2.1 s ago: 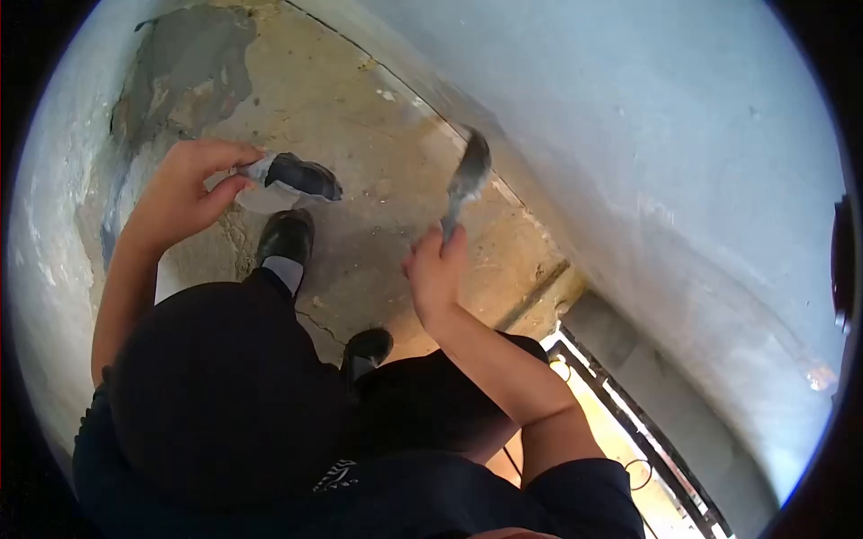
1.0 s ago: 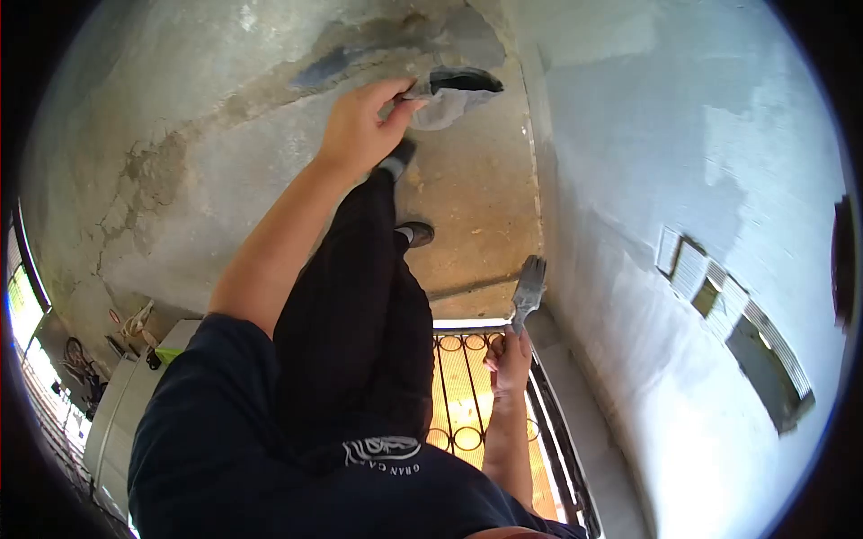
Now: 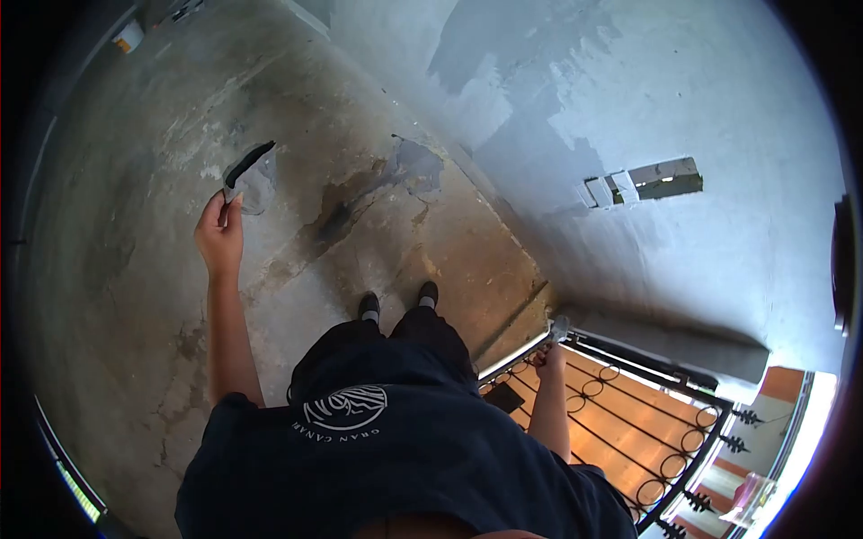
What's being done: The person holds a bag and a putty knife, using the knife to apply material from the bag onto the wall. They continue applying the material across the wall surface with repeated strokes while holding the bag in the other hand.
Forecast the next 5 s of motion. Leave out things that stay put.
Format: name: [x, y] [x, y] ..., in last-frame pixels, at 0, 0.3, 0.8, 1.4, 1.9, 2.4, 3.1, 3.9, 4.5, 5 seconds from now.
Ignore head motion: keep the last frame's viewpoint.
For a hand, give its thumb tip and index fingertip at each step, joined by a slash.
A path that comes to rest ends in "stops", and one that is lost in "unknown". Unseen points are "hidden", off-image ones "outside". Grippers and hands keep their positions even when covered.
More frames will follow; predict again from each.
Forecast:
silver paint pouch: [252, 178] [259, 171] [340, 141] [461, 117] [488, 105] [501, 122] [510, 164] [523, 174] [532, 187] [535, 200]
gray flat paintbrush: [557, 333] [577, 331] [586, 347] [591, 283] [601, 266] [597, 279] [579, 209] [597, 217] [591, 219] [590, 224]
left hand: [237, 197]/[230, 190] [239, 192]/[231, 186] [316, 157]/[312, 147] [441, 123]/[435, 111] [466, 103]/[470, 92] [480, 116]/[485, 108] [497, 157]/[502, 146] [511, 166]/[518, 153] [520, 178]/[526, 168] [523, 192]/[532, 184]
right hand: [550, 338]/[548, 344] [573, 340]/[566, 342] [580, 358]/[572, 355] [585, 301]/[576, 304] [593, 292]/[583, 295] [587, 304]/[576, 308] [601, 245]/[607, 233] [615, 250]/[622, 239] [603, 246]/[608, 236] [602, 236]/[602, 233]

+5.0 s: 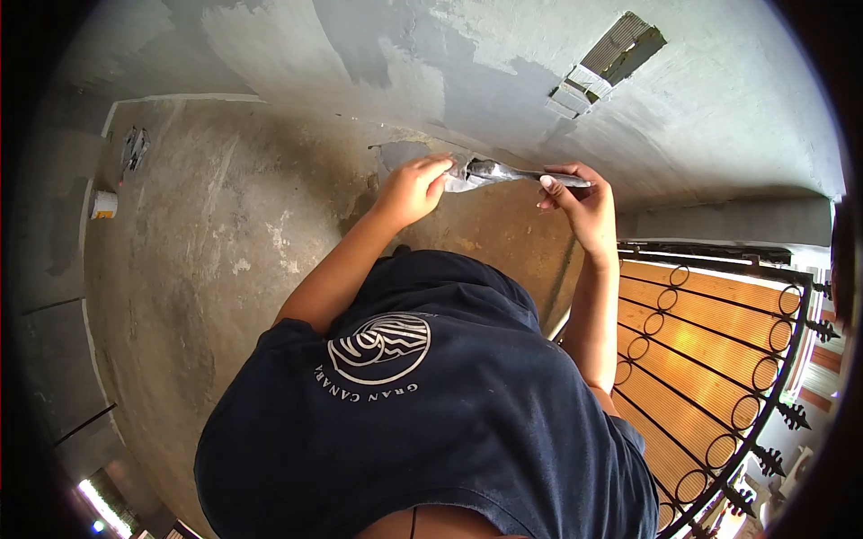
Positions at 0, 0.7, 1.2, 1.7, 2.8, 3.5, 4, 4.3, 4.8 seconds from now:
silver paint pouch: [461, 175] [481, 189] [470, 152] [408, 104] [409, 99] [426, 103] [452, 114] [484, 135] [483, 174]
gray flat paintbrush: [523, 174] [519, 186] [493, 114] [433, 50] [425, 38] [443, 40] [484, 56] [528, 82] [534, 150]
left hand: [444, 175]/[448, 161] [462, 188]/[462, 174] [441, 160]/[437, 147] [384, 121]/[382, 108] [381, 117]/[383, 103] [391, 122]/[391, 108] [418, 127]/[417, 112] [453, 142]/[452, 130] [454, 180]/[452, 164]
right hand: [544, 180]/[545, 175] [525, 188]/[525, 184] [570, 153]/[589, 115] unknown

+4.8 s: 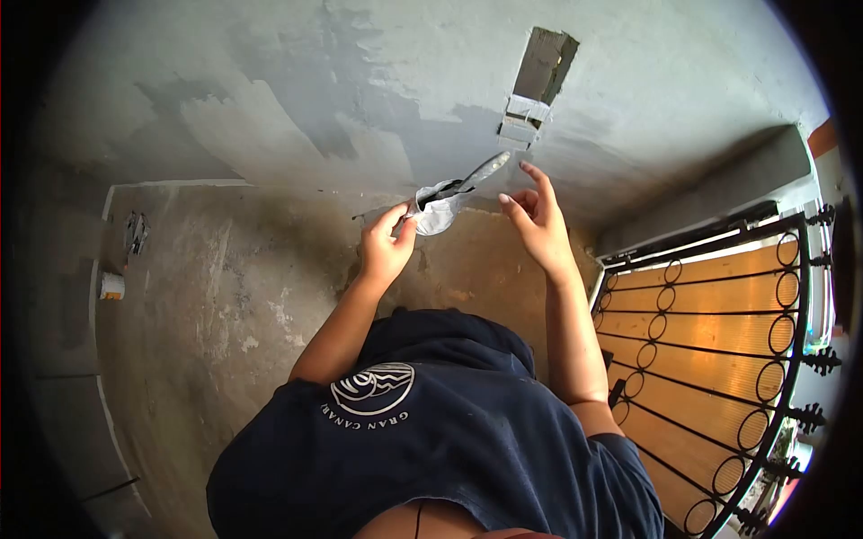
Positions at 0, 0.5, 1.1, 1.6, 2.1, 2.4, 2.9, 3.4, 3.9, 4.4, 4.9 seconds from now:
silver paint pouch: [436, 209] [461, 239] [463, 223] [478, 234] [485, 235] [490, 237] [476, 240] [463, 237] [448, 242] [436, 248] [432, 258]
gray flat paintbrush: [473, 178] [501, 229] [539, 226] [543, 226] [547, 222] [533, 234] [512, 228] [497, 229] [484, 237] [469, 239] [456, 241]
left hand: [412, 219]/[408, 206] [433, 244]/[436, 230] [435, 231]/[440, 213] [448, 237]/[458, 222] [457, 236]/[464, 222] [459, 238]/[463, 224] [445, 241]/[448, 227] [433, 239]/[439, 223] [425, 246]/[433, 228] [427, 257]/[415, 232] [435, 269]/[418, 250]
right hand: [504, 201]/[517, 175] [503, 238]/[505, 226] [556, 242]/[559, 232] [585, 217]/[576, 215] [581, 218]/[572, 221] [539, 242]/[540, 233] [518, 232]/[518, 226] [487, 248]/[484, 208] [469, 250]/[466, 231] [462, 256]/[455, 240] [445, 264]/[439, 243]

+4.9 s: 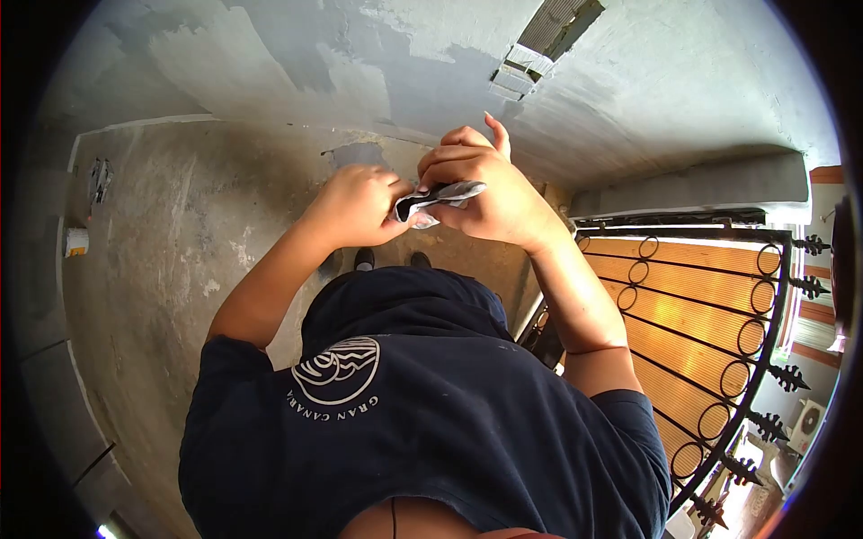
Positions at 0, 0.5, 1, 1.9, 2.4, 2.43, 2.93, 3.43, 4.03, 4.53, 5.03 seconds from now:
silver paint pouch: [418, 209] [432, 204] [438, 197] [417, 206] [413, 205] [411, 204] [406, 194] [415, 198] [413, 194] [418, 195] [422, 199]
gray flat paintbrush: [450, 194] [464, 197] [485, 188] [469, 180] [417, 187] [412, 185] [393, 178] [408, 181] [411, 180] [421, 182] [436, 189]
left hand: [419, 221]/[401, 198] [416, 221]/[406, 201] [418, 218]/[405, 201] [399, 229]/[388, 215] [395, 234]/[386, 219] [394, 233]/[384, 218] [390, 225]/[382, 207] [397, 226]/[390, 208] [397, 222]/[387, 207] [400, 221]/[391, 208] [406, 226]/[396, 211]
right hand: [435, 219]/[430, 194] [456, 224]/[451, 179] [483, 198]/[487, 181] [520, 148]/[506, 158] [448, 149]/[448, 167] [442, 149]/[443, 167] [411, 150]/[428, 161] [427, 159]/[441, 170] [427, 155]/[445, 166] [438, 160]/[452, 170] [463, 170]/[468, 180]

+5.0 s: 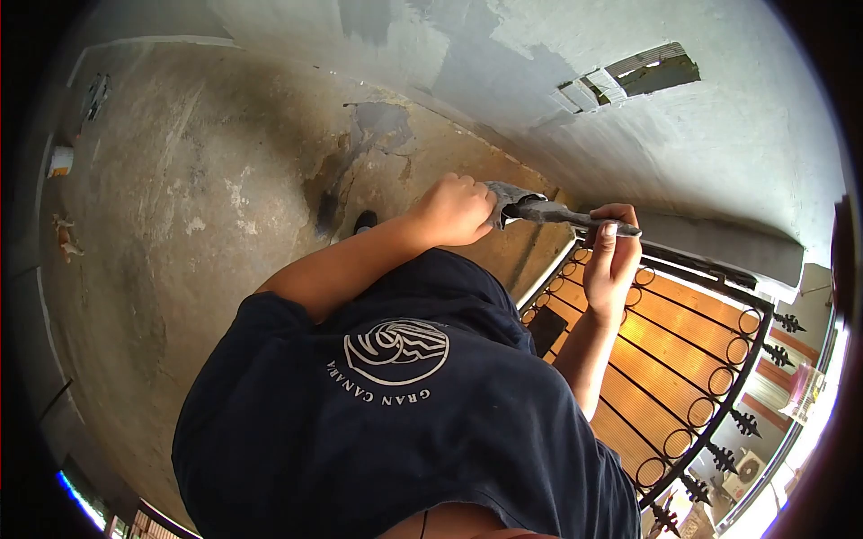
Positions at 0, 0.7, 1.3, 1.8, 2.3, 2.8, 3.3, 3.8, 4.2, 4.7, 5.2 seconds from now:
silver paint pouch: [507, 202] [513, 214] [514, 223] [528, 223] [528, 164] [471, 80] [378, 40] [336, 41] [323, 51] [289, 57] [288, 59]
gray flat paintbrush: [568, 217] [601, 234] [591, 244] [611, 250] [626, 233] [604, 249] [552, 229] [576, 265] [579, 295] [585, 279] [581, 271]
left hand: [483, 224]/[478, 206] [491, 232]/[485, 216] [485, 234]/[485, 218] [497, 231]/[499, 215] [518, 181]/[498, 160] [464, 94]/[440, 85] [373, 50]/[349, 46] [336, 52]/[302, 54] [323, 62]/[287, 69] [290, 68]/[256, 80] [289, 70]/[255, 81]
right hand: [609, 216]/[594, 218] [654, 252]/[637, 244] [642, 229]/[626, 237] [650, 246]/[634, 251] [640, 278]/[632, 271] [590, 261]/[586, 259] [534, 246]/[533, 243] [552, 277]/[552, 272] [557, 305]/[556, 303] [560, 292]/[560, 290] [559, 285]/[560, 279]

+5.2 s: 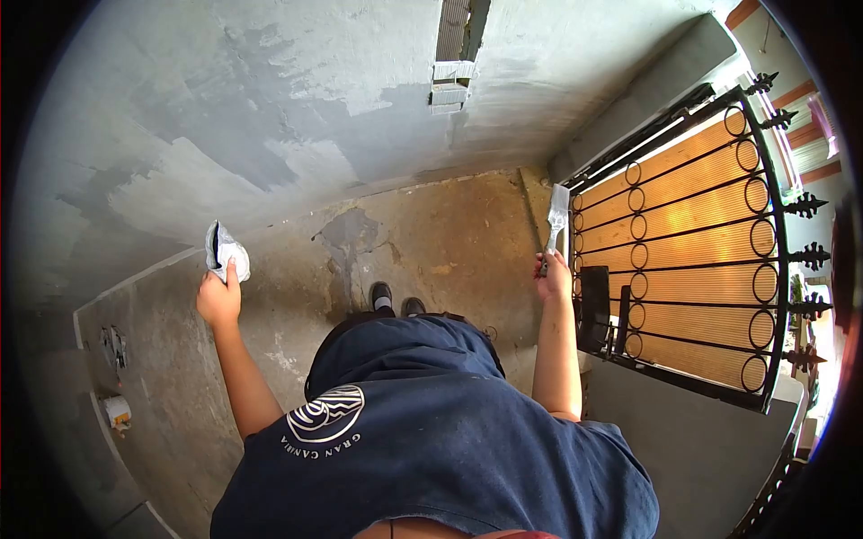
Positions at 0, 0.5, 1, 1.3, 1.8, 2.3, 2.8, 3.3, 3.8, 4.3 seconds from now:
silver paint pouch: [227, 253] [229, 250] [232, 251] [239, 231] [277, 189] [294, 178] [292, 181] [309, 172] [306, 177] [302, 180]
gray flat paintbrush: [556, 225] [550, 217] [539, 217] [523, 212] [463, 194] [417, 133] [408, 105] [413, 101] [414, 101] [408, 112]
left hand: [232, 260]/[219, 280] [235, 257]/[221, 277] [238, 259]/[224, 279] [245, 238]/[229, 256] [278, 197]/[263, 205] [295, 186]/[282, 188] [295, 188]/[283, 189] [312, 180]/[298, 183] [309, 185]/[295, 187] [303, 189]/[290, 190]
right hand: [547, 251]/[545, 245] [547, 249]/[543, 246] [537, 249]/[536, 247] [522, 244]/[522, 243] [463, 222]/[469, 220] [412, 165]/[421, 152] [398, 131]/[410, 118] [421, 131]/[423, 114] [408, 132]/[417, 116] [414, 145]/[417, 127]

